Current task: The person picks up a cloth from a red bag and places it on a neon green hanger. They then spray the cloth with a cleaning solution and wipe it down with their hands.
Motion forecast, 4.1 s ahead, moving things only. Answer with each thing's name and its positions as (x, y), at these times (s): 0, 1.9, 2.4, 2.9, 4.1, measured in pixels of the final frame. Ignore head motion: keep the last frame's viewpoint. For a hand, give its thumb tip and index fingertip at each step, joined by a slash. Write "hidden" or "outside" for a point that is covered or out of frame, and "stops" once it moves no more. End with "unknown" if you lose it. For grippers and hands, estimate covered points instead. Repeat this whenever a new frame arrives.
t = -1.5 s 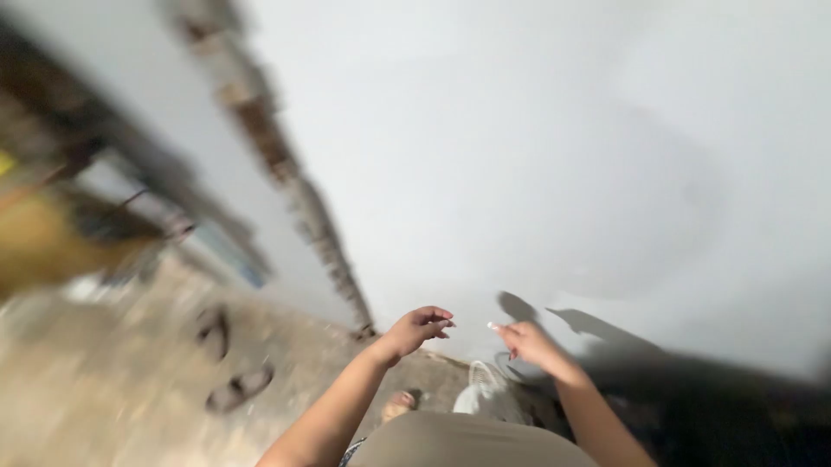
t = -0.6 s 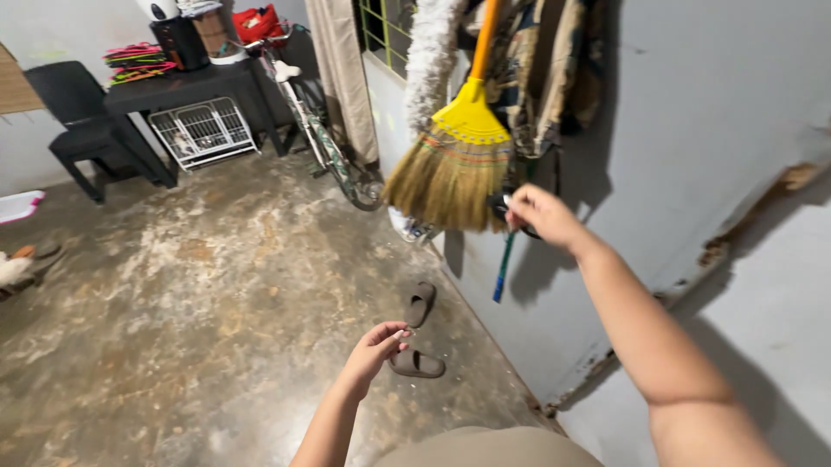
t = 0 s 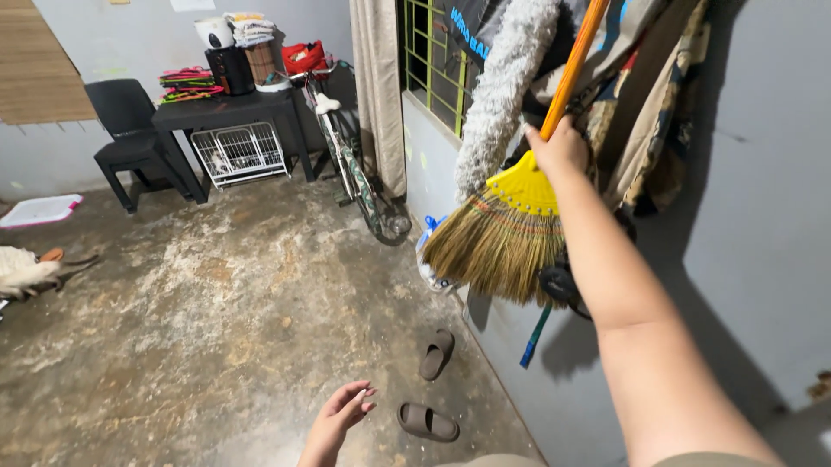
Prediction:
straw broom with orange handle: (541, 145) (365, 305) (293, 226) (309, 346) (117, 298)
neon green hanger: hidden hidden outside (416, 43) (189, 222)
left hand: (359, 394)/(367, 383) (347, 270)/(351, 274) (356, 257)/(355, 259) (287, 320)/(288, 322) (103, 285)/(85, 283)

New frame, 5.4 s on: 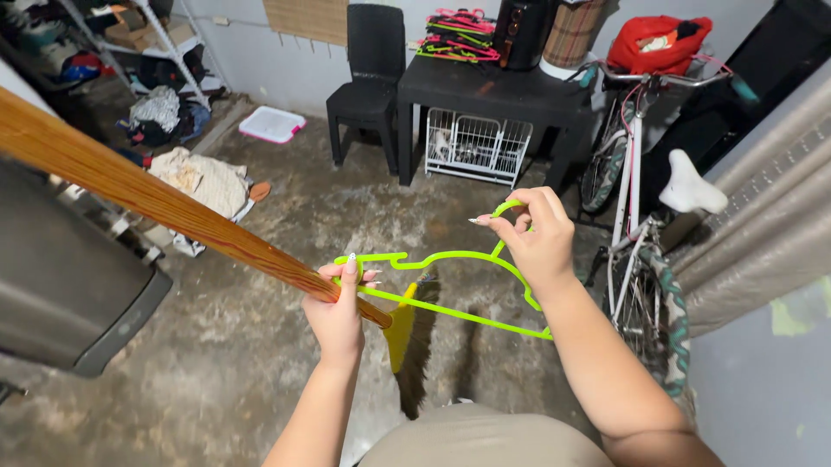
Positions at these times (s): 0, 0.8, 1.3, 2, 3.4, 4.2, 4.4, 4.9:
straw broom with orange handle: (364, 309) (360, 219) (377, 207) (380, 210) (401, 180) (381, 118) (391, 95) (437, 64)
neon green hanger: (448, 279) (435, 202) (446, 185) (442, 185) (605, 168) (574, 91) (569, 80) (570, 10)
left hand: (351, 266)/(352, 269) (343, 196)/(343, 201) (352, 182)/(352, 187) (355, 187)/(354, 191) (395, 175)/(386, 170) (407, 131)/(408, 114) (422, 119)/(431, 99) (458, 92)/(475, 78)
right hand: (487, 219)/(510, 205) (497, 156)/(509, 116) (632, 155)/(580, 186) (470, 185)/(484, 140) (632, 176)/(613, 187) (598, 80)/(579, 95) (591, 72)/(573, 87) (560, 32)/(564, 28)

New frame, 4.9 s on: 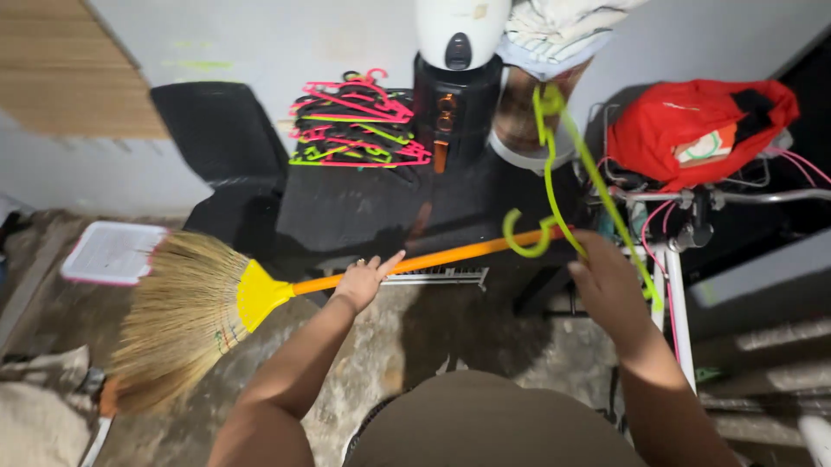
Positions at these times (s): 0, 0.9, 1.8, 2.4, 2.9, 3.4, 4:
straw broom with orange handle: (322, 283) (373, 214) stops
neon green hanger: (584, 201) (578, 142) (561, 112) (538, 142) (527, 145) (535, 144) (520, 148)
red fabric bag: (699, 132) (699, 132) (699, 132) (697, 119) (702, 111) (695, 125) (670, 136)
left hand: (376, 279)/(400, 251) (419, 212)/(436, 194) (562, 123)/(574, 133) (521, 148)/(525, 148) (511, 151)/(515, 153) (518, 150)/(523, 153) (504, 152)/(507, 154)
right hand: (574, 262)/(577, 238) (552, 170)/(567, 168) (595, 155)/(589, 146) (606, 124)/(597, 126) (674, 131)/(683, 125) (659, 153)/(681, 144) (694, 129)/(722, 121)

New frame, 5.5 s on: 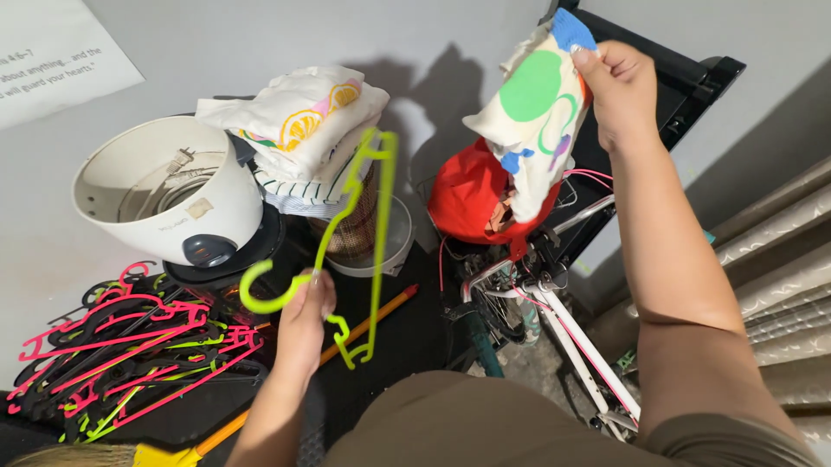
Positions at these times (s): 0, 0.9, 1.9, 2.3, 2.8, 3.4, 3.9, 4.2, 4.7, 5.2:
neon green hanger: (351, 253) (137, 216) outside outside outside outside hidden hidden hidden hidden
white cloth with colorful shapes: (535, 110) (266, 259) (336, 286) (226, 386) outside outside outside outside outside outside
left hand: (315, 277)/(333, 291) (196, 245)/(213, 214) outside outside outside outside outside outside outside unknown
right hand: (580, 53)/(576, 69) (414, 265)/(411, 293) (274, 155)/(271, 117) (166, 354)/(139, 352) outside outside outside outside outside outside

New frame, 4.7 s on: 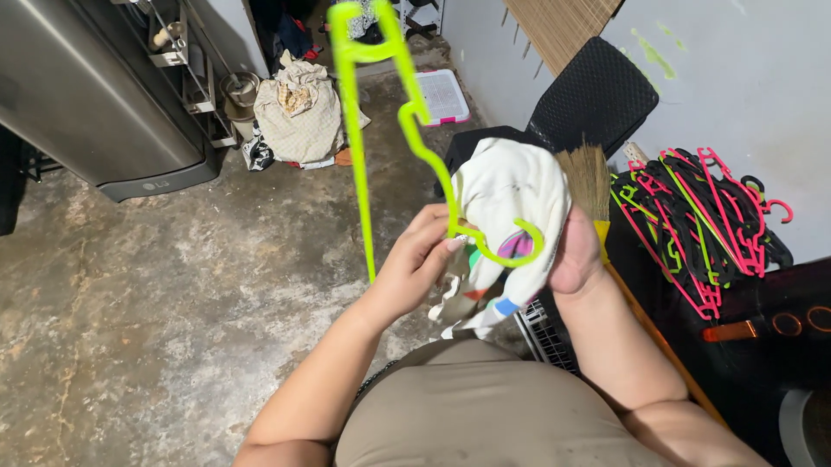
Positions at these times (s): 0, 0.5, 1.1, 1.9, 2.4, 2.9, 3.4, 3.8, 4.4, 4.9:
neon green hanger: (405, 195) (389, 199) (389, 200) (359, 224) (360, 201) (380, 200) (404, 239) (378, 214) (374, 210) (379, 219)
white cloth with colorful shapes: (506, 227) (509, 246) (491, 273) (497, 235) (466, 259) (491, 251) (471, 229) (477, 250) (472, 239) (465, 249)
left hand: (457, 242)/(475, 234) (451, 242)/(459, 234) (435, 263)/(441, 251) (427, 251)/(438, 244) (427, 218)/(443, 221) (443, 227)/(455, 224) (461, 263)/(466, 222) (436, 237)/(454, 237) (426, 226)/(435, 240) (426, 236)/(434, 251)
right hand: (548, 179)/(507, 169) (551, 204)/(508, 191) (527, 260)/(502, 238) (546, 189)/(503, 179) (493, 238)/(465, 217) (456, 237)/(461, 202) (491, 203)/(491, 198) (507, 222)/(499, 215) (508, 198)/(469, 196) (499, 236)/(474, 215)

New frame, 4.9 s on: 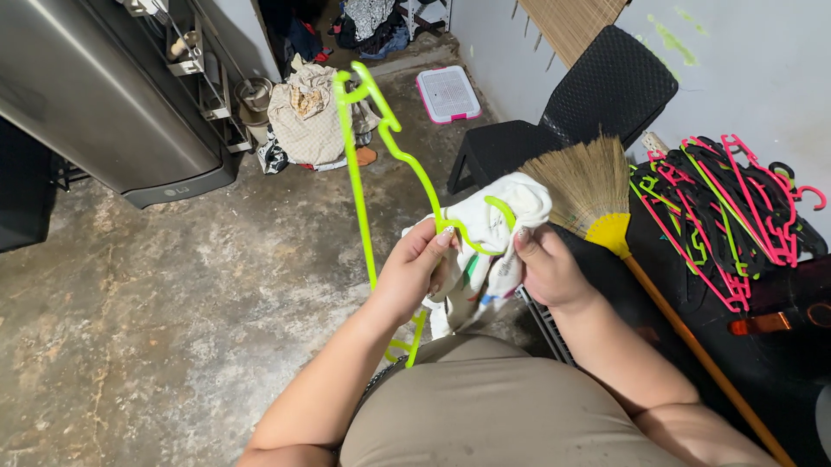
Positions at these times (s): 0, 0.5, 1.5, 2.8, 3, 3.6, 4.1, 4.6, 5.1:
neon green hanger: (400, 218) (372, 214) (347, 146) (352, 229) (350, 237) (336, 235) (342, 235) (345, 252) (331, 263)
white cloth with colorful shapes: (487, 246) (496, 247) (501, 255) (441, 269) (436, 267) (423, 268) (435, 257) (442, 258) (462, 254)
left hand: (447, 234)/(455, 249) (443, 227)/(429, 215) (415, 175)/(392, 155) (409, 250)/(416, 254) (403, 251)/(417, 252) (397, 249)/(409, 247) (393, 240)/(409, 239) (413, 270)/(424, 261) (399, 272)/(407, 256)
right hand: (521, 232)/(494, 212) (553, 190)/(508, 186) (485, 241)/(471, 218) (451, 237)/(459, 235) (453, 238)/(448, 230) (447, 227)/(427, 219) (440, 221)/(434, 217) (480, 196)/(439, 210) (484, 203)/(452, 200)

